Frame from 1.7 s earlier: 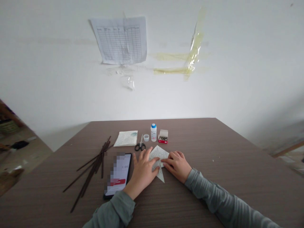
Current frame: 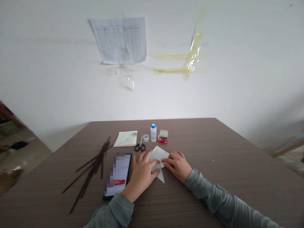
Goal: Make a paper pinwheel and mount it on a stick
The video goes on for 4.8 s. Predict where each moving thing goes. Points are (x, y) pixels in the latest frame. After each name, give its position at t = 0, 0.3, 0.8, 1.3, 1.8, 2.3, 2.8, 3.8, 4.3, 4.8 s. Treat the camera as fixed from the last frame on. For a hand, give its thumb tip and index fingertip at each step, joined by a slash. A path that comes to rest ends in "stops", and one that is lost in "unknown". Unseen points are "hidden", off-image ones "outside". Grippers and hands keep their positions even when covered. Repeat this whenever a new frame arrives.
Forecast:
left hand: (154, 169)/(159, 163) (155, 169)/(159, 163) (154, 169)/(160, 162) (154, 168)/(159, 161) (154, 168)/(159, 160) (155, 169)/(158, 160) (156, 169)/(158, 161) (148, 168)/(156, 157) (146, 163)/(153, 155) (147, 164)/(153, 157)
right hand: (164, 162)/(159, 162) (163, 163)/(159, 163) (163, 163)/(159, 162) (162, 163)/(160, 163) (162, 163)/(159, 163) (162, 164)/(159, 162) (162, 164)/(159, 162) (172, 160)/(163, 156) (170, 164)/(164, 154) (167, 164)/(165, 153)

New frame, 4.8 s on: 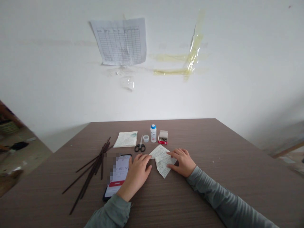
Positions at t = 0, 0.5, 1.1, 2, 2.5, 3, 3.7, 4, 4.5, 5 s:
glue bottle with blue tip: (153, 134) (153, 134) (153, 133) (168, 140) (172, 143) (167, 147) (164, 151) stops
right hand: (167, 165)/(164, 154) (163, 143)/(155, 138) (160, 140)/(147, 134) (170, 141)/(161, 136) (167, 146)/(167, 140) (161, 151)/(165, 152) (159, 155)/(165, 156) stops

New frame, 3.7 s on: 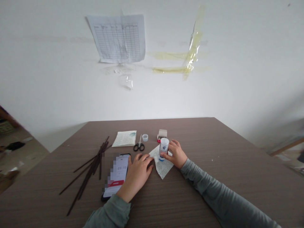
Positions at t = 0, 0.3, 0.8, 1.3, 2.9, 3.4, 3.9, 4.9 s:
glue bottle with blue tip: (163, 149) (164, 149) (164, 149) (164, 149) (173, 137) (174, 139) (174, 139) (153, 129)
right hand: (158, 154)/(164, 155) (159, 154)/(164, 155) (159, 154)/(164, 155) (159, 154)/(164, 155) (173, 139)/(170, 133) (170, 141)/(180, 139) (171, 142)/(176, 136) (150, 132)/(153, 128)

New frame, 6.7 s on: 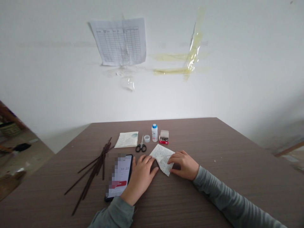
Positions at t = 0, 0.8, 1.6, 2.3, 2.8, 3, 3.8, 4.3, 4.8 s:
left hand: (153, 166)/(155, 159) (154, 166)/(156, 159) (157, 169)/(157, 158) (159, 168)/(158, 158) (160, 170)/(162, 160) (160, 170)/(162, 160) (159, 170)/(161, 158) (160, 170)/(163, 160) (159, 171)/(162, 161)
right hand: (170, 170)/(166, 167) (173, 165)/(164, 164) (167, 160)/(165, 163) (165, 162)/(161, 164) (167, 161)/(161, 163) (166, 161)/(161, 163) (167, 164)/(161, 163) stops

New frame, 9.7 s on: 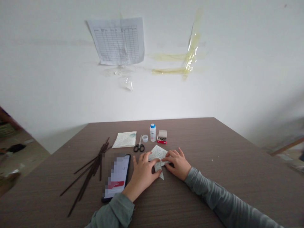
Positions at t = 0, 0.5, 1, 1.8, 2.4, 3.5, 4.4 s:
left hand: (156, 171)/(160, 162) (156, 170)/(159, 161) (156, 171)/(159, 160) (156, 171)/(158, 159) (156, 170)/(160, 161) (149, 168)/(155, 155) (147, 165)/(153, 153)
right hand: (165, 164)/(160, 163) (165, 164)/(158, 162) (165, 164)/(160, 161) (165, 165)/(159, 162) (165, 165)/(159, 162) (169, 158)/(163, 157) (167, 164)/(164, 158)

